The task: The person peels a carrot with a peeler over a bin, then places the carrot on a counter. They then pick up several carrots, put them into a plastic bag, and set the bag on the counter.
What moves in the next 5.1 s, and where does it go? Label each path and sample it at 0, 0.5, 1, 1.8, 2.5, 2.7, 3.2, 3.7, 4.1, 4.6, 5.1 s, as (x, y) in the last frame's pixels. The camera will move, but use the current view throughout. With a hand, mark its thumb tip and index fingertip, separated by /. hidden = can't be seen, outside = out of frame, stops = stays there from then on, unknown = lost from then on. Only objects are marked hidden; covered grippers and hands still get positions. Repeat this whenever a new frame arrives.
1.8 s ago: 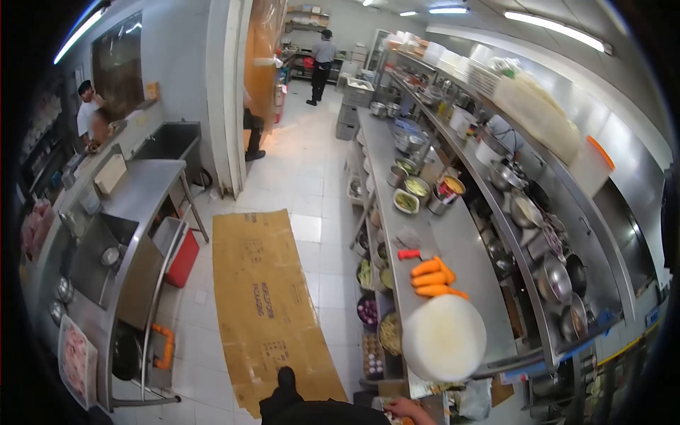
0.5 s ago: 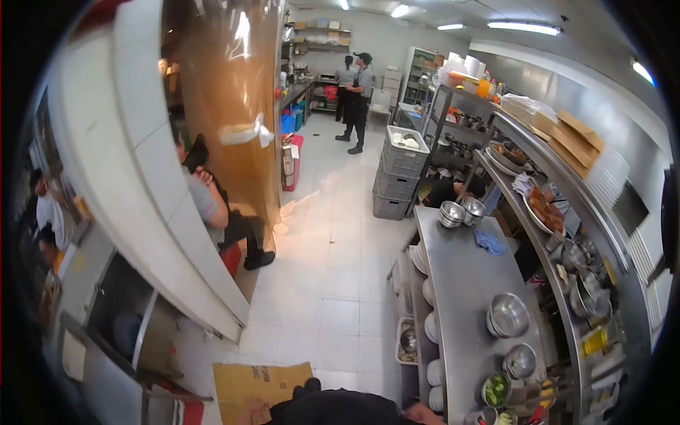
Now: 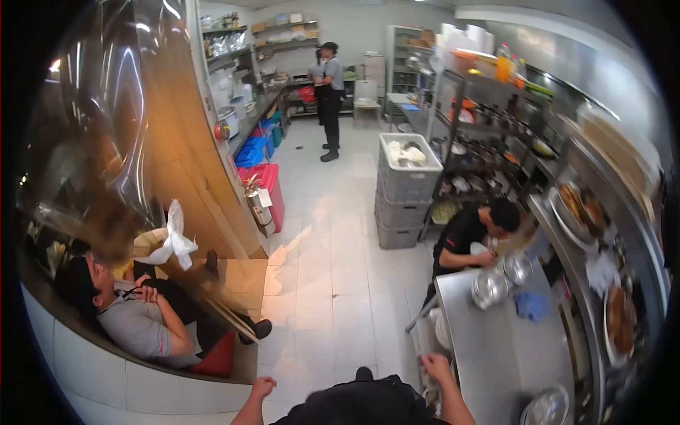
clear plastic bag: hidden hidden hidden hidden hidden hidden hidden hidden (244, 88) (247, 76) (263, 82)
left hand: (272, 383)/(275, 384) (284, 310)/(283, 315) (282, 172)/(280, 175) (273, 133)/(272, 137) (268, 79)/(267, 82) (269, 77)/(269, 79) (276, 68)/(276, 70) (271, 102)/(270, 103) (292, 124)/(293, 123) (302, 112)/(303, 116) (305, 99)/(304, 100)
right hand: (421, 358)/(422, 365) (380, 245)/(384, 251) (366, 199)/(369, 203) (318, 113)/(320, 114) (270, 88)/(271, 88) (270, 82)/(271, 81) (274, 74)/(275, 74) (261, 92)/(261, 93) (244, 86)/(244, 86) (243, 76)/(243, 76) (264, 89)/(265, 88)

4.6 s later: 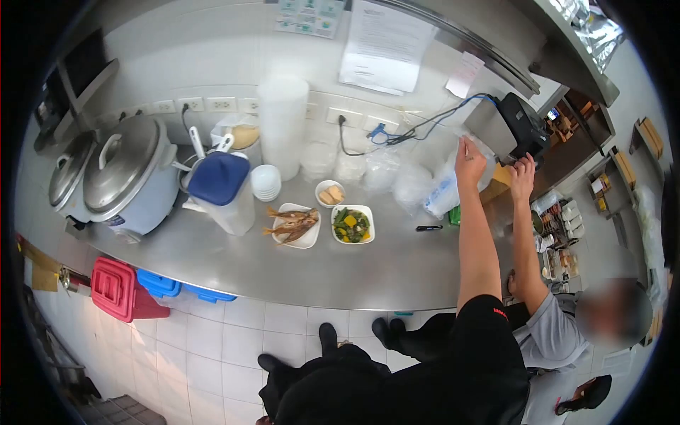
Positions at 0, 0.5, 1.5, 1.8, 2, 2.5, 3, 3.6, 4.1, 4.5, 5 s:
clear plastic bag: (473, 157) (204, 320) hidden hidden hidden hidden hidden hidden hidden hidden hidden
left hand: (275, 417)/(276, 413) (116, 424)/(118, 423) unknown
right hand: (462, 140)/(464, 139) (138, 326)/(148, 331) unknown

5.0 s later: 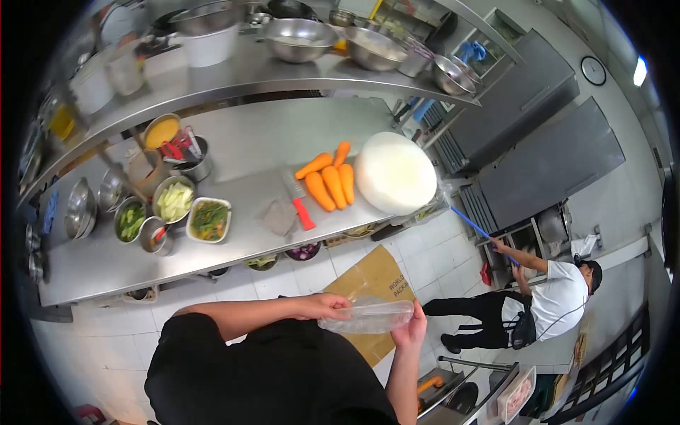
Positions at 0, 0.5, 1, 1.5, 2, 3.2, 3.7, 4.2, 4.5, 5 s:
clear plastic bag: (367, 316) (456, 252) (444, 224) (429, 212) (435, 239) (416, 241) (412, 243) (375, 228) (376, 241) (385, 205)
gray cloth: (278, 217) (278, 217) (278, 217) (278, 217) (278, 217) (278, 217) (278, 217) (278, 217) (279, 221) (253, 221)
single peeled carrot: (313, 166) (313, 166) (313, 166) (313, 166) (282, 126) (301, 142) stops
bunch of peeled carrots: (333, 186) (333, 186) (331, 166) (334, 147) (332, 152) stops
left hand: (347, 319)/(351, 316) (379, 208)/(375, 190) (359, 172)/(352, 155) (356, 152)/(350, 136) (292, 124)/(287, 114) (403, 246)/(397, 240) (388, 237)/(386, 231) (361, 238)/(354, 227) (288, 224)/(289, 211) (329, 212)/(317, 204)
right hand: (415, 301)/(405, 300) (469, 257)/(465, 255) (458, 216)/(455, 218) (445, 212)/(443, 211) (452, 235)/(449, 237) (432, 226)/(425, 221) (438, 232)/(431, 227) (392, 215)/(381, 209) (386, 229)/(379, 225) (399, 201)/(386, 194)

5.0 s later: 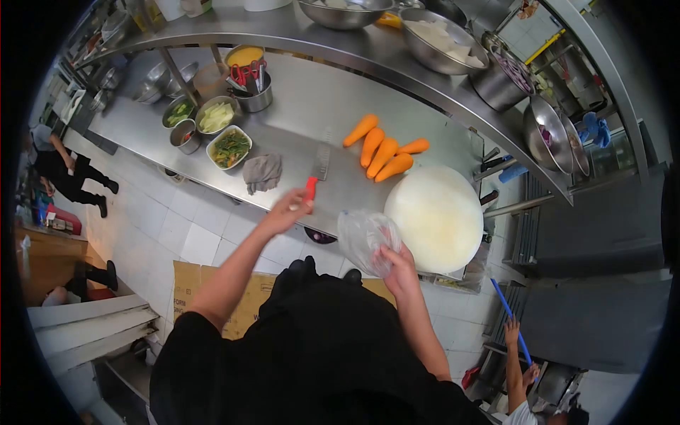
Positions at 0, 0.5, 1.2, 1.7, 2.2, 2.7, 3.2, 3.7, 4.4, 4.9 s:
clear plastic bag: (368, 240) (368, 239) (321, 202) (330, 196) (345, 195) (346, 201) (343, 205) (343, 202) (347, 201) (344, 195)
red-handled knife: (316, 176) (294, 161) stops
left hand: (310, 207)/(309, 192) (339, 222)/(340, 211) (309, 194)/(316, 183) (308, 189)/(315, 186) (330, 197)/(332, 190) (331, 209)/(331, 196) (323, 213)/(326, 197) (330, 212)/(334, 195) (329, 208)/(337, 190) (338, 201)/(342, 193)
right hand: (384, 247)/(382, 230) (395, 251)/(388, 242) (324, 215)/(326, 208) (356, 200)/(349, 191) (359, 212)/(357, 201) (361, 214)/(363, 209) (359, 218)/(360, 214) (353, 213)/(358, 202) (357, 217)/(363, 197) (348, 206)/(348, 205)

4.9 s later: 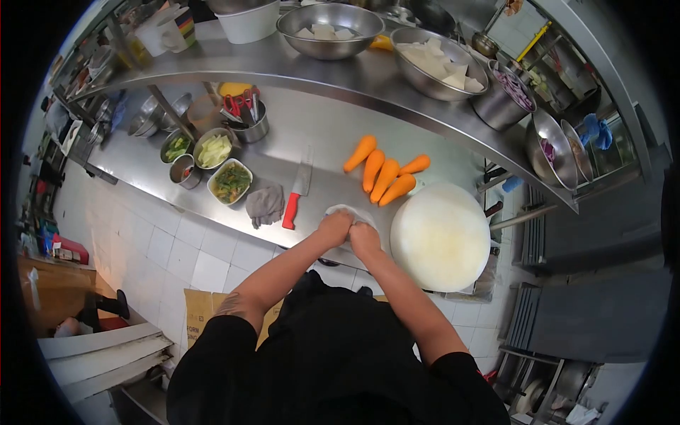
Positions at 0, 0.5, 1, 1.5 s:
red-handled knife: (296, 193) (296, 193) (279, 192) (312, 234)
left hand: (343, 230)/(347, 222) (336, 221)/(337, 211) (292, 211)/(297, 206) (268, 205)/(272, 193)
right hand: (354, 235)/(354, 233) (350, 233)/(352, 225) (308, 224)/(309, 222) (330, 240)/(328, 243)

